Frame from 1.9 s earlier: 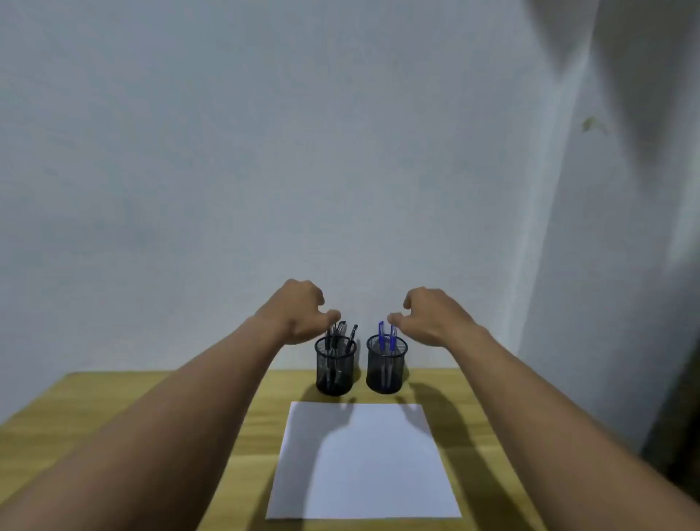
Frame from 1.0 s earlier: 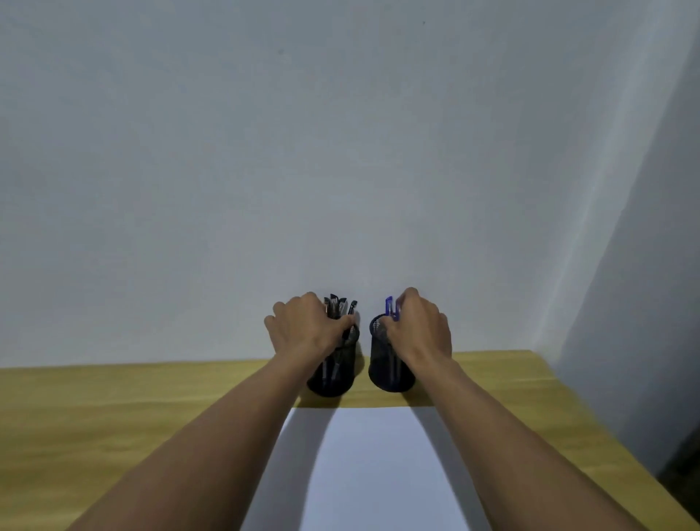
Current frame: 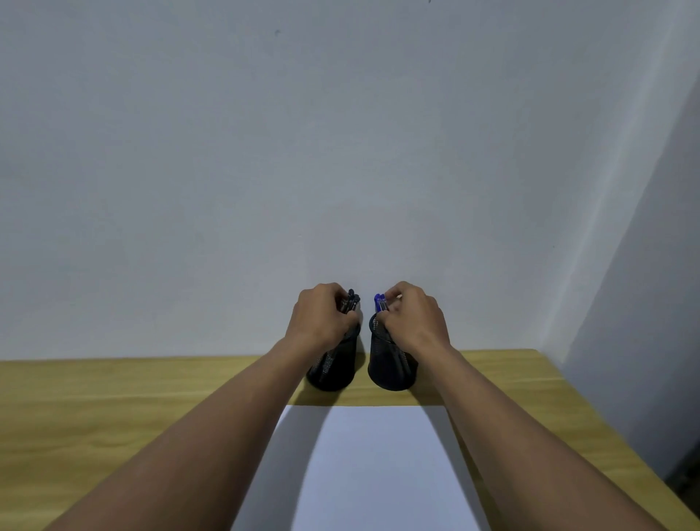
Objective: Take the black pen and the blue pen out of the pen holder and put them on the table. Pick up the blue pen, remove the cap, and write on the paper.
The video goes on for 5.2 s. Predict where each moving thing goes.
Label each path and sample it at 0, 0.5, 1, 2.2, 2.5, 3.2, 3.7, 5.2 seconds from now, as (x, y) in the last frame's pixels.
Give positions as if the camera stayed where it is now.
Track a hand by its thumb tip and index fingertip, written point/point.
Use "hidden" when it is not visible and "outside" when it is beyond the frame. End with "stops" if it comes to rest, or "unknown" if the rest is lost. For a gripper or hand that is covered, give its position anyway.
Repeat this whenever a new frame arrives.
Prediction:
bunch of black pens: (342, 327) (339, 327) (337, 307) (107, 484) (127, 480) outside stops
blue pen: (381, 320) (387, 317) (399, 307) outside outside outside outside (282, 415)
blue pen: (386, 317) (392, 315) (403, 307) (176, 494) stops
blue pen cap: hidden hidden hidden hidden hidden outside hidden (203, 430)
left hand: (354, 312)/(348, 305) (353, 314)/(350, 300) (344, 291)/(353, 271) (88, 450)/(71, 444) (110, 436)/(88, 437) outside outside (202, 424)/(208, 417)
right hand: (382, 312)/(385, 299) (386, 310)/(388, 303) (397, 296)/(392, 264) (155, 520)/(185, 499) (151, 525)/(196, 492) outside outside (233, 412)/(229, 419)

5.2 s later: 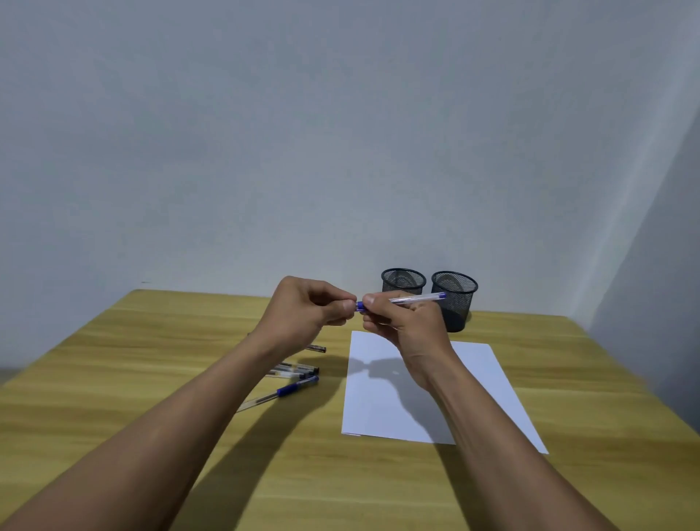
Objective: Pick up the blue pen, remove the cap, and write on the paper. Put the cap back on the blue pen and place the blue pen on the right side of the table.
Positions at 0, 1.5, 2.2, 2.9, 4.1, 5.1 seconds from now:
blue pen: (400, 301) (410, 326) (399, 329) (406, 329) (435, 316) (493, 307)
blue pen cap: (352, 307) (366, 329) (366, 329) (366, 329) (372, 324) (435, 307)
left hand: (349, 306)/(352, 302) (371, 366)/(356, 340) (370, 366)/(355, 341) (370, 365)/(355, 342) (365, 323)/(365, 324) (422, 307)/(426, 304)
right hand: (367, 300)/(367, 302) (388, 333)/(386, 337) (376, 339)/(380, 344) (387, 337)/(391, 343) (412, 315)/(409, 319) (450, 300)/(451, 301)

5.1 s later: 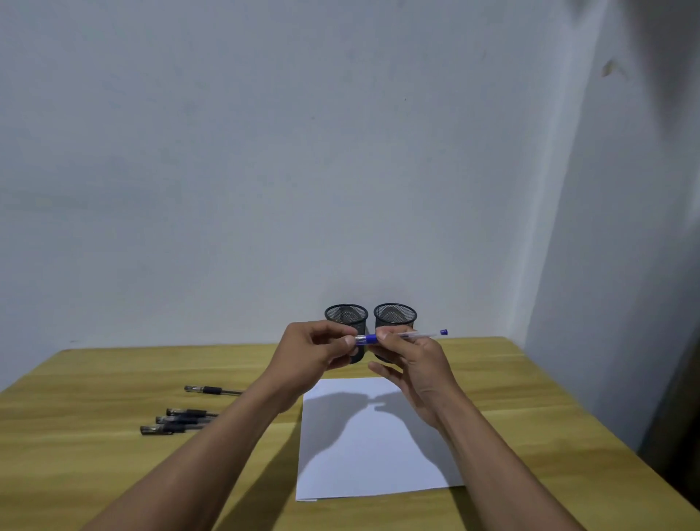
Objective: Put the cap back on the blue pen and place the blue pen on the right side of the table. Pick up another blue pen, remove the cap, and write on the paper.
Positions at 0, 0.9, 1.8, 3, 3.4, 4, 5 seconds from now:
blue pen: (398, 336) (419, 351) (536, 376) (523, 377) stops
blue pen: (225, 433) (225, 433) (225, 433) (225, 433) (174, 477) (283, 382) (338, 352)
blue pen cap: (359, 340) (378, 340) (512, 355) stops
blue pen cap: hidden hidden hidden hidden (231, 440) (295, 411) (306, 351)
left hand: (350, 342)/(354, 338) (378, 344)/(383, 339) (520, 389)/(499, 364) (239, 434)/(234, 413) (181, 465)/(188, 452) (257, 389)/(254, 377) (301, 354)/(303, 354)
right hand: (375, 332)/(376, 333) (427, 358)/(426, 354) (539, 373)/(538, 385) (274, 418)/(279, 397) (234, 440)/(227, 434) (292, 391)/(295, 394) (322, 347)/(322, 349)

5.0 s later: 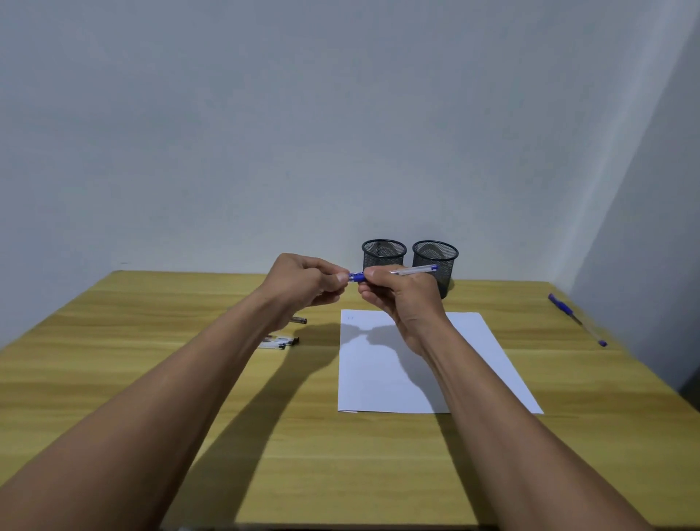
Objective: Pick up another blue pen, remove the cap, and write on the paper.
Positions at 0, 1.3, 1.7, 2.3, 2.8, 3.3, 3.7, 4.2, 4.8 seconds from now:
blue pen: (393, 273) (386, 274) (400, 289) (408, 308) (404, 309) (392, 312) (393, 313) (398, 313) (406, 304)
blue pen cap: (349, 278) (343, 276) (337, 280) (358, 300) stops
left hand: (345, 280)/(346, 281) (336, 280)/(338, 281) (329, 287)/(332, 284) (352, 294)/(356, 292) (359, 343)/(342, 317) (356, 343)/(334, 334) stops
right hand: (366, 274)/(366, 276) (363, 275)/(365, 277) (379, 286)/(376, 290) (390, 304)/(386, 308) (384, 310)/(380, 315) (373, 313)/(375, 321) (375, 315)/(377, 324) (382, 314)/(384, 323) (388, 310)/(387, 315)

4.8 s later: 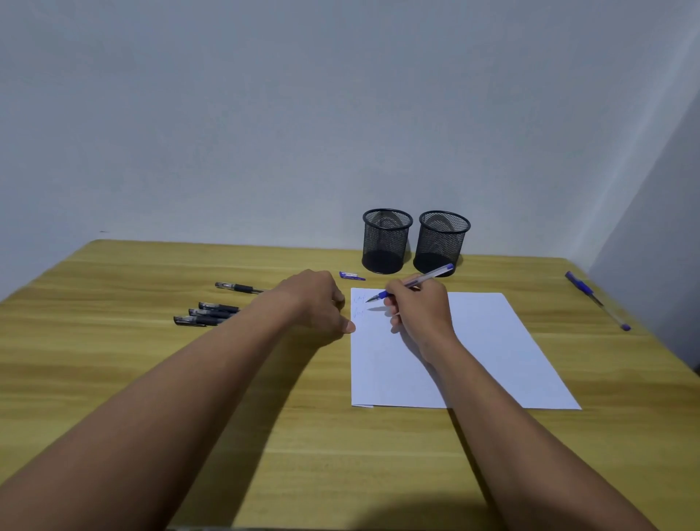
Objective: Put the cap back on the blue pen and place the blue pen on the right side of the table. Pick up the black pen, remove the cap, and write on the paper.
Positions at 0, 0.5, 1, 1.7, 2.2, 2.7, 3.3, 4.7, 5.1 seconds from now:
blue pen: (410, 282) (421, 270) (440, 256) (501, 261) (521, 268) (644, 309) (649, 325) hidden (608, 325)
blue pen cap: (352, 276) (354, 277) (379, 261) (423, 263) (431, 251) (577, 274) (595, 297) hidden hidden
left hand: (355, 326)/(335, 310) (351, 275)/(352, 269) (373, 264)/(378, 262) (415, 265)/(423, 260) (431, 255)/(441, 251) (555, 287)/(539, 266) (589, 331)/(553, 306) (189, 329)/(203, 321) (206, 314)/(217, 314)
right hand: (391, 288)/(389, 293) (404, 269)/(399, 275) (418, 255)/(417, 255) (445, 257)/(445, 258) (505, 272)/(508, 269) (635, 318)/(618, 321) (634, 323)/(628, 331) (265, 329)/(255, 334) (277, 309)/(267, 321)

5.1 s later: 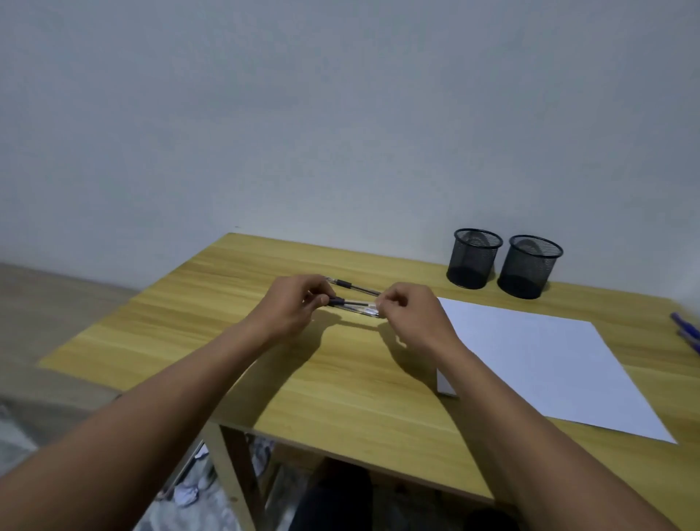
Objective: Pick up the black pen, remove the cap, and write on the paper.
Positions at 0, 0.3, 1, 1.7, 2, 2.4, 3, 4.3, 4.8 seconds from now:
black pen: (352, 304) (432, 280) (497, 281) (497, 281) (494, 282) (492, 276) (492, 270) (504, 289) (505, 297)
black pen cap: (323, 300) (389, 281) (450, 278) (452, 278) (448, 279) (445, 275) (447, 268) (449, 287) (451, 288)
left hand: (326, 296)/(332, 297) (391, 281)/(391, 280) (442, 276)/(443, 277) (443, 276)/(445, 277) (441, 277)/(444, 280) (440, 275)/(445, 276) (439, 268)/(444, 269) (443, 289)/(446, 281) (455, 339)/(427, 319)
right hand: (383, 300)/(374, 308) (420, 279)/(419, 278) (469, 280)/(471, 282) (471, 279)/(473, 279) (471, 280)/(473, 282) (469, 274)/(467, 276) (470, 270)/(468, 272) (483, 290)/(477, 294) (477, 297)/(475, 304)

